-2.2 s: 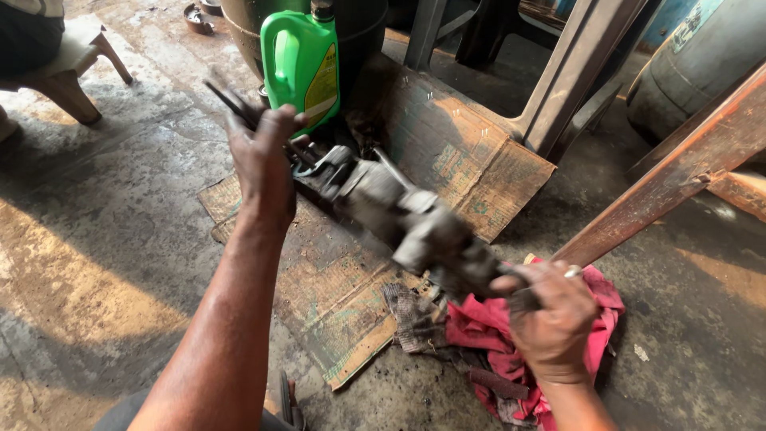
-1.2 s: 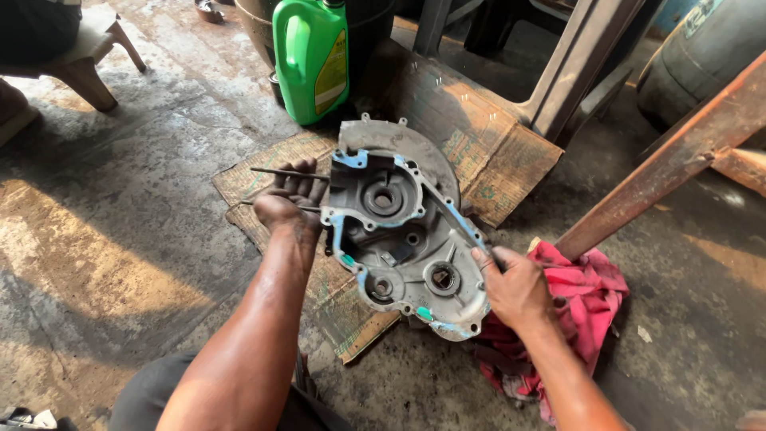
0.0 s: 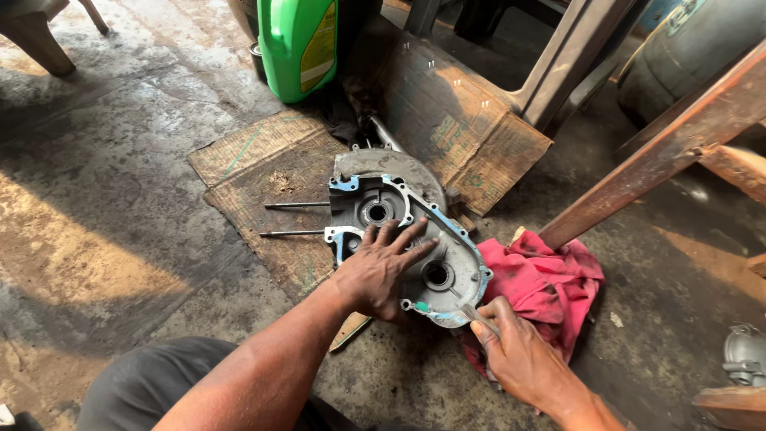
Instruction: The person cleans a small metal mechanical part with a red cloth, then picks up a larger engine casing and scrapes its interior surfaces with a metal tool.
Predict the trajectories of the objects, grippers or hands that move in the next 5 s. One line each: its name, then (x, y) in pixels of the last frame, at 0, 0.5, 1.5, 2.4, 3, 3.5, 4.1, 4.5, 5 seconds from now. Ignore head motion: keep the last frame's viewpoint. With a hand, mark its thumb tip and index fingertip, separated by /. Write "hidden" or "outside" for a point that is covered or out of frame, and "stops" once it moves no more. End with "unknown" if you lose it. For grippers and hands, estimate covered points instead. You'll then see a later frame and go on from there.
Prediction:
grey metal engine casing: (407, 230) (406, 229) (390, 226) (379, 257) (376, 255) (376, 255) (374, 248) (378, 255) (376, 254)
flat metal scraper: (478, 318) (469, 309) (505, 275) (487, 270) (452, 259) (441, 260) (442, 248) (450, 245) (472, 248)
left hand: (394, 307)/(437, 237) (394, 308)/(436, 253) (466, 343)/(442, 268) (387, 241)/(373, 199) (363, 248)/(377, 209) (346, 249)/(354, 197) (346, 246)/(355, 198) (345, 245)/(355, 198) (347, 247)/(335, 186)
right hand: (480, 316)/(486, 309) (476, 308)/(494, 305) (496, 286)/(510, 277) (497, 273)/(496, 264) (450, 249)/(455, 231) (448, 242)/(446, 215) (453, 240)/(450, 215) (451, 234)/(451, 215) (472, 247)/(469, 231)

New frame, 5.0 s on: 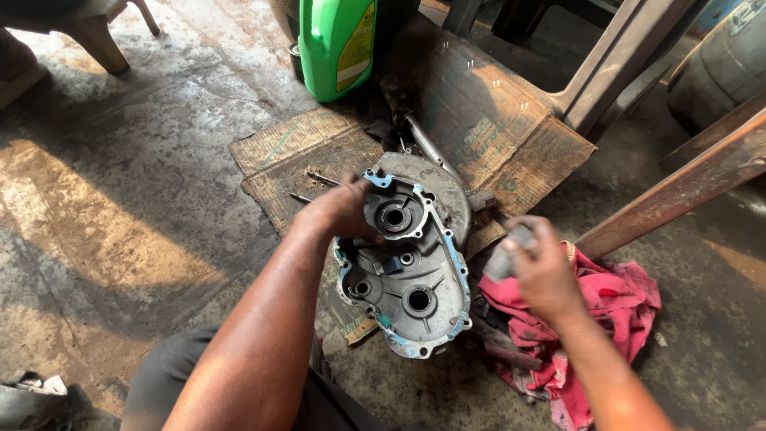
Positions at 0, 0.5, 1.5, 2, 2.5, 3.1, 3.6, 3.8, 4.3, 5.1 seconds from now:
grey metal engine casing: (407, 256) (409, 255) (410, 228) (414, 222) stops
flat metal scraper: (507, 255) hidden hidden (523, 266) (539, 254) (552, 252) (562, 246) (550, 252) (535, 260) (542, 257)
left hand: (378, 248)/(369, 186) (370, 256)/(362, 203) (434, 323)/(468, 247) (465, 299)/(458, 228) (464, 306)/(460, 232) (463, 300)/(461, 226) (463, 301)/(464, 228) stops
right hand: (507, 254)/(505, 237) (464, 301)/(471, 301) (519, 302)/(511, 312) (534, 259)/(521, 263) (544, 263)/(538, 255) (553, 246)/(574, 224) (571, 237)/(587, 219) (553, 240)/(568, 225) (546, 246)/(563, 234) (543, 247)/(564, 232)

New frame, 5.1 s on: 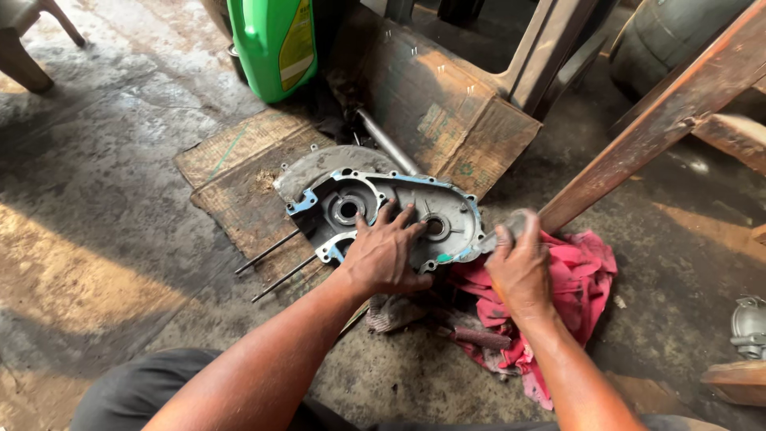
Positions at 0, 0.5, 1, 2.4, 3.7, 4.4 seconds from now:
flat metal scraper: (500, 235) (497, 233) (489, 240) (480, 246) (497, 239) (508, 236)
right hand: (501, 225)/(519, 209) (495, 225)/(514, 211) (494, 229)/(512, 212) (479, 237)/(496, 228) (500, 231)/(522, 221) (499, 230)/(519, 219)

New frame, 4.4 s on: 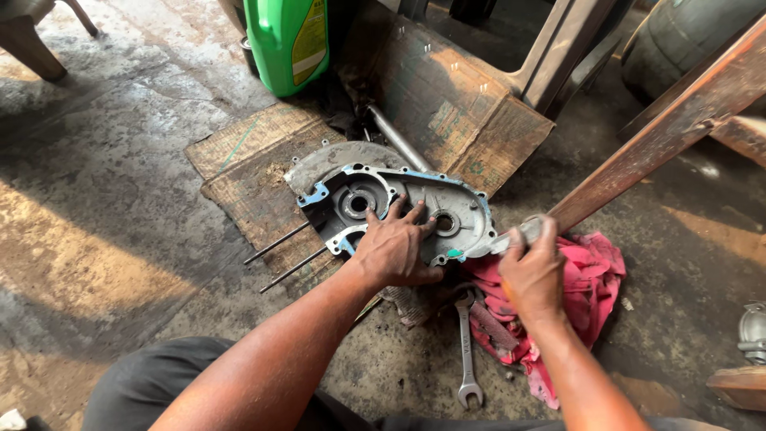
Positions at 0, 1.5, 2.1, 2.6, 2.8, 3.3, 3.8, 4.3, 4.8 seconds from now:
grey metal engine casing: (390, 207) (393, 214) (394, 207) (396, 210) (397, 208) (399, 208) (401, 209) (390, 190) (376, 190)
flat metal scraper: (512, 237) (487, 247) (461, 242) (448, 253) (448, 251) (452, 257) (459, 255) (457, 247) (456, 240)
red cloth: (577, 287) (577, 287) (577, 287) (577, 287) (577, 287) (577, 287) (577, 287) (539, 261) (468, 280)
left hand: (437, 278)/(431, 216) (350, 253)/(354, 185) (370, 270)/(356, 202) (375, 271)/(359, 203) (376, 270)/(360, 201) (376, 269)/(359, 201) (376, 269)/(359, 200) (367, 258)/(363, 197) (460, 240)/(456, 221)
right hand: (503, 232)/(523, 221) (503, 236)/(496, 238) (452, 242)/(464, 223) (449, 244)/(464, 215) (450, 246)/(465, 218) (444, 253)/(461, 234) (449, 254)/(464, 244) (475, 254)/(497, 237) (455, 238)/(454, 224)

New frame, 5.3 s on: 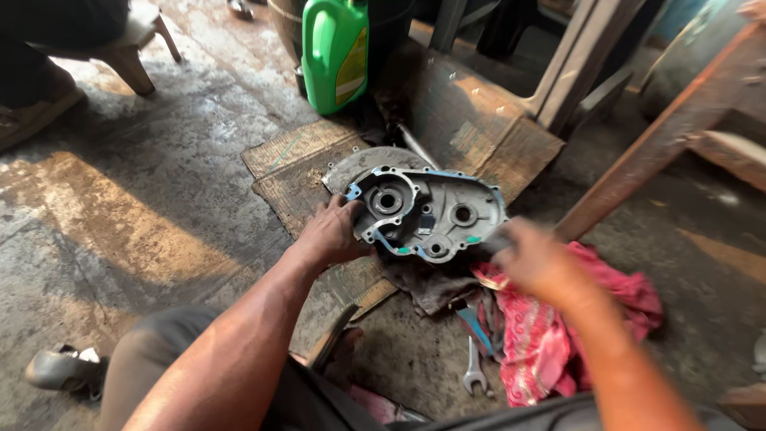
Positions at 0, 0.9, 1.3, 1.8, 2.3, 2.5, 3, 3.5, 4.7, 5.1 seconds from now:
flat metal scraper: (493, 243) (444, 272) (442, 271) (436, 268) (445, 273) (440, 270) (430, 262) (434, 268) (525, 244) (491, 248)
left hand: (375, 256)/(366, 201) (413, 280)/(394, 199) (413, 279)/(395, 199) (412, 278)/(396, 199) (412, 278)/(397, 199) (412, 275)/(398, 197) (411, 277)/(397, 198) (409, 277)/(396, 198) (393, 275)/(399, 199) (394, 272)/(400, 198)
right hand: (496, 250)/(499, 232) (437, 274)/(446, 260) (437, 275)/(444, 261) (436, 274)/(444, 259) (434, 271)/(444, 257) (431, 268)/(442, 259) (427, 269)/(436, 255) (424, 265)/(433, 250) (523, 245)/(526, 230) (478, 258)/(480, 241)

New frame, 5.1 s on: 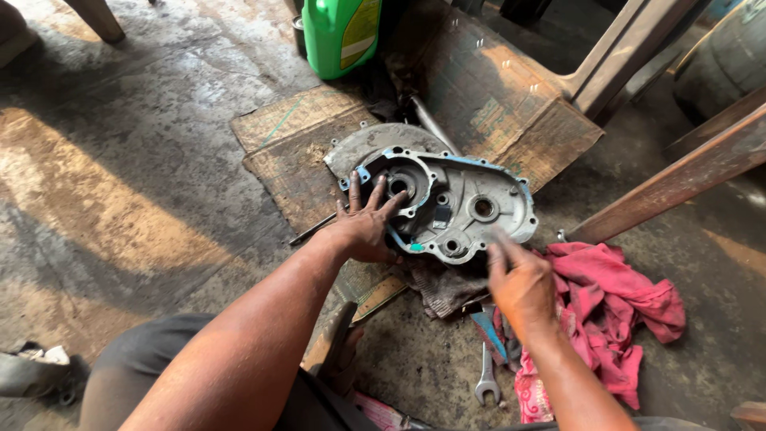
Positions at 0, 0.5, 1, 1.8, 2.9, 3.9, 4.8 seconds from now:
grey metal engine casing: (436, 199) (435, 199) (430, 200) (386, 169) (406, 176) stops
flat metal scraper: (493, 242) (533, 248) hidden hidden (466, 213) (462, 211) (460, 209)
left hand: (397, 266)/(403, 193) (394, 262)/(403, 195) (351, 178)/(320, 165) (336, 209)/(293, 231) (415, 251)/(422, 197) (409, 252)/(418, 193) (412, 240)/(421, 187)
right hand: (481, 251)/(482, 235) (534, 259)/(540, 241) (473, 243)/(488, 273) (462, 162)/(463, 135) (471, 210)/(474, 212) (467, 208)/(467, 211) (463, 207)/(466, 212)

